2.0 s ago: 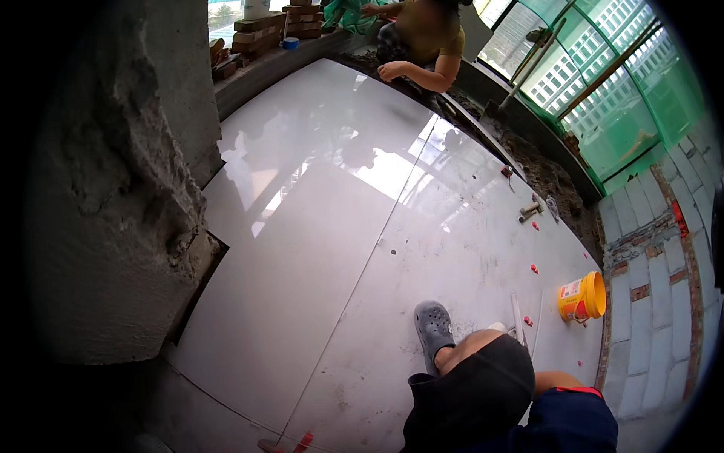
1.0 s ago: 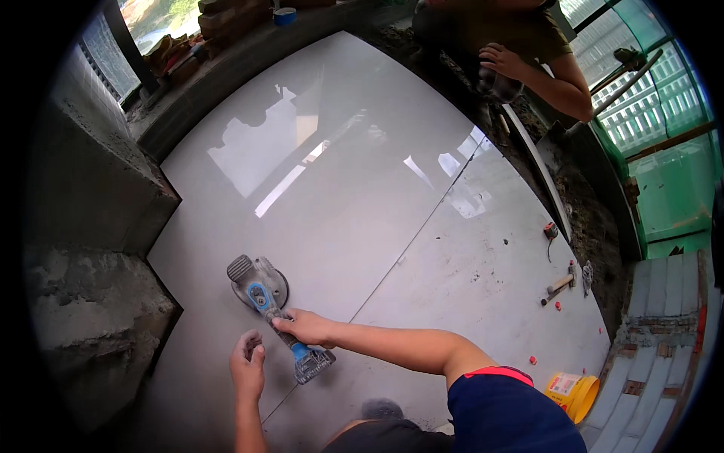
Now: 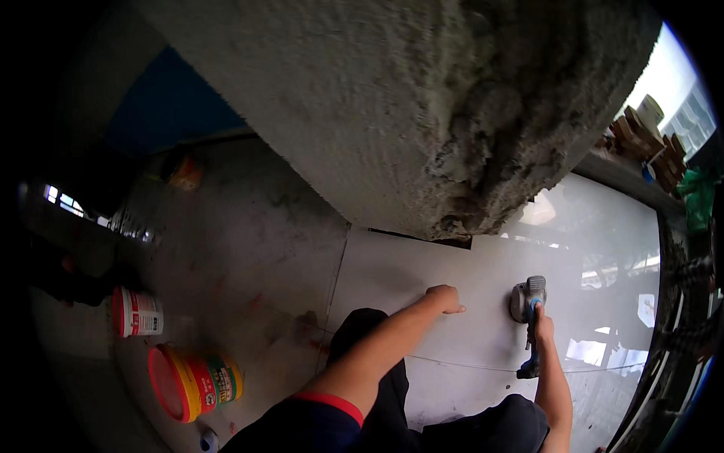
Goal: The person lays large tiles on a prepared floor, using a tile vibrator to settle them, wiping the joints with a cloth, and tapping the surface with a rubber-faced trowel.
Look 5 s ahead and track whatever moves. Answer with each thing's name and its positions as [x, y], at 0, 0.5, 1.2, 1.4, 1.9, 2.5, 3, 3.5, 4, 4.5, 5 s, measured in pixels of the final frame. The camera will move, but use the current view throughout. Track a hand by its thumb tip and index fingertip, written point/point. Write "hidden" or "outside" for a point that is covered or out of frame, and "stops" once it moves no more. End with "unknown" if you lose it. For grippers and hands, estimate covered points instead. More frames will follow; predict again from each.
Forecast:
grey and blue tile vibrator: [533, 308] [537, 302] [557, 302] [532, 300] [531, 305] [538, 292] [573, 290] [566, 291] [569, 291] stops
left hand: [463, 313]/[446, 296] [357, 317]/[353, 315] [381, 367]/[377, 368] [368, 320]/[364, 320] [414, 303]/[419, 275] [436, 306]/[443, 266] [473, 321]/[454, 285] [539, 348]/[511, 327] [539, 338]/[515, 317] [533, 332]/[510, 308] [534, 332]/[509, 307]
right hand: [541, 303]/[533, 324] [545, 298]/[536, 319] [547, 300]/[538, 316] [546, 299]/[537, 322] [536, 300]/[525, 322] [540, 291]/[533, 311] [570, 286]/[566, 307] [561, 289]/[560, 303] [564, 289]/[566, 308] [566, 291]/[570, 310] [568, 297]/[574, 310]

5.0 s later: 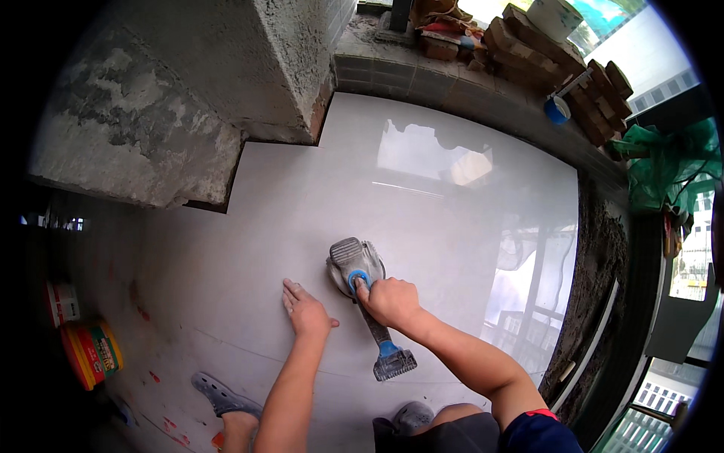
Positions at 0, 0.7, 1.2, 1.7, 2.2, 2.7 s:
left hand: [336, 321]/[294, 285] [327, 319]/[288, 285] [411, 247]/[392, 209] [444, 252]/[424, 217] [438, 249]/[424, 216] [435, 258]/[420, 226]
right hand: [358, 286]/[380, 304] [472, 259]/[485, 246] [490, 187]/[510, 176] [526, 161]/[539, 153] [519, 149]/[529, 144] [525, 152]/[539, 149]

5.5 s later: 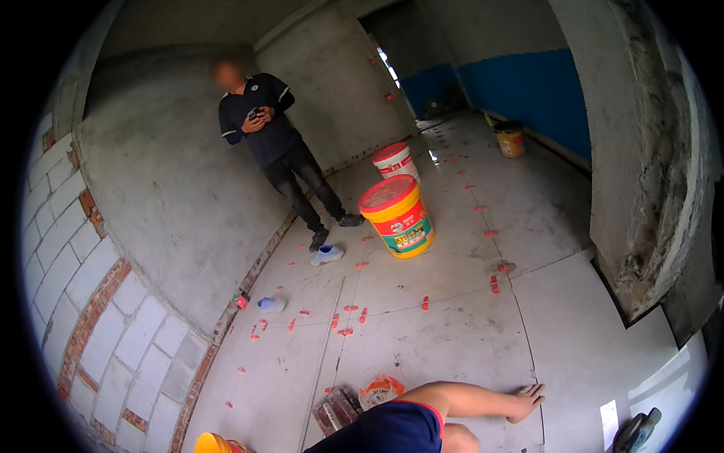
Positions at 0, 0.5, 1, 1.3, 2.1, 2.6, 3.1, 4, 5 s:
left hand: [512, 414]/[542, 394] [511, 416]/[543, 395] [492, 408]/[513, 393] [499, 409]/[524, 392] [519, 406]/[534, 398] [532, 446]/[531, 447] [552, 440]/[552, 433] unknown

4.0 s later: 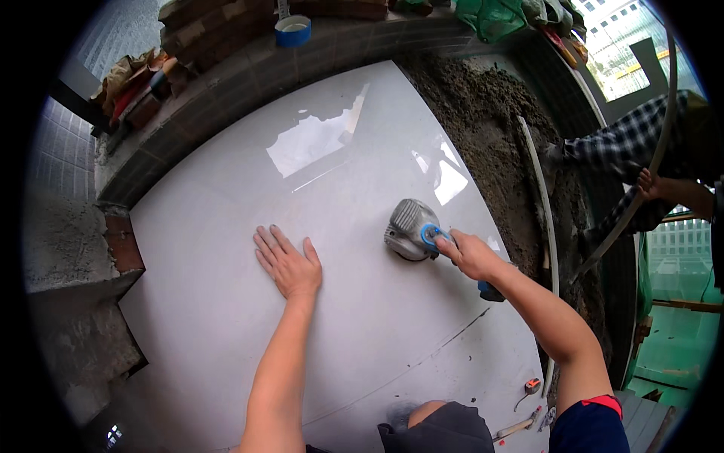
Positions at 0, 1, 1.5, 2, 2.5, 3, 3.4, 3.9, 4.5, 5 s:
grey and blue tile vibrator: [429, 237] [433, 228] [418, 224] [420, 225] [213, 252] [184, 257] [173, 347] [182, 401] [192, 424] [168, 451]
left hand: [305, 241]/[270, 228] [322, 221]/[303, 213] [408, 193]/[392, 210] [398, 198]/[384, 213] [186, 262]/[196, 277] [185, 265]/[196, 275] [213, 317]/[215, 318] [222, 346]/[221, 345] [222, 347]/[223, 345] [182, 387]/[189, 388]
right hand: [437, 241]/[452, 250] [416, 251]/[424, 271] [397, 254]/[405, 275] [397, 254]/[404, 266] [217, 265]/[247, 264] [212, 276]/[243, 269] [226, 325]/[254, 309] [224, 359]/[245, 336] [217, 374]/[234, 356] [183, 413]/[200, 399]

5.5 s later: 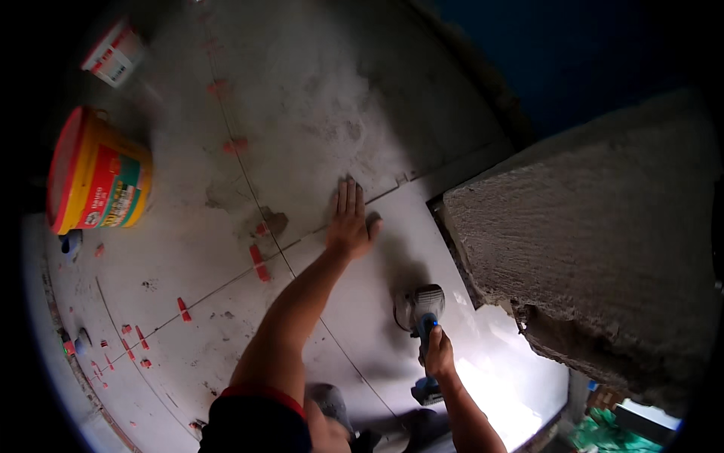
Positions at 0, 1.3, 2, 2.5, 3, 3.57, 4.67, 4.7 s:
grey and blue tile vibrator: [427, 323] [419, 297] [419, 343] [412, 336] [412, 337] [414, 338] [416, 300] [415, 299]
left hand: [378, 220]/[356, 188] [365, 227]/[345, 193] [361, 219]/[345, 188] stops
right hand: [438, 320]/[421, 330] [434, 295]/[416, 317] [433, 343]/[417, 361] [417, 338]/[410, 353] [419, 338]/[409, 354] [420, 338]/[410, 354] [428, 305]/[419, 323] [427, 303]/[419, 321]

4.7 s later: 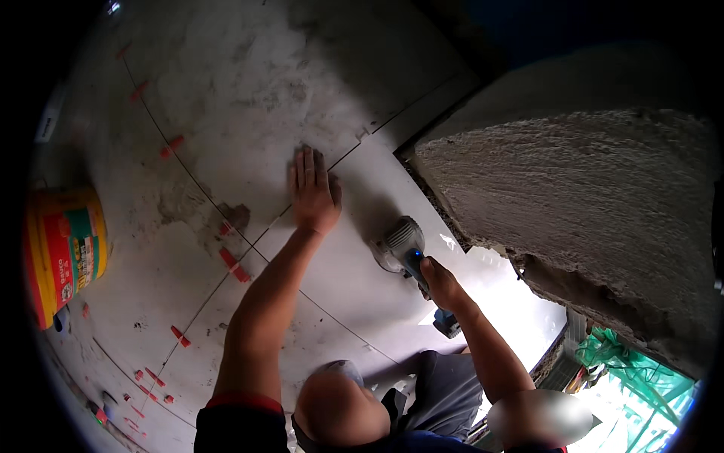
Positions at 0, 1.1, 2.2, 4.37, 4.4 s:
grey and blue tile vibrator: [413, 258] [413, 261] [415, 238] [483, 330] [483, 332]
left hand: [339, 181]/[319, 156] [415, 216]/[406, 219] [410, 189]/[402, 196] [382, 352]/[408, 310] [383, 351]/[409, 310]
right hand: [427, 261]/[420, 279] [421, 259]/[422, 275] [420, 236]/[425, 255] [498, 329]/[486, 344] [496, 333]/[485, 347]

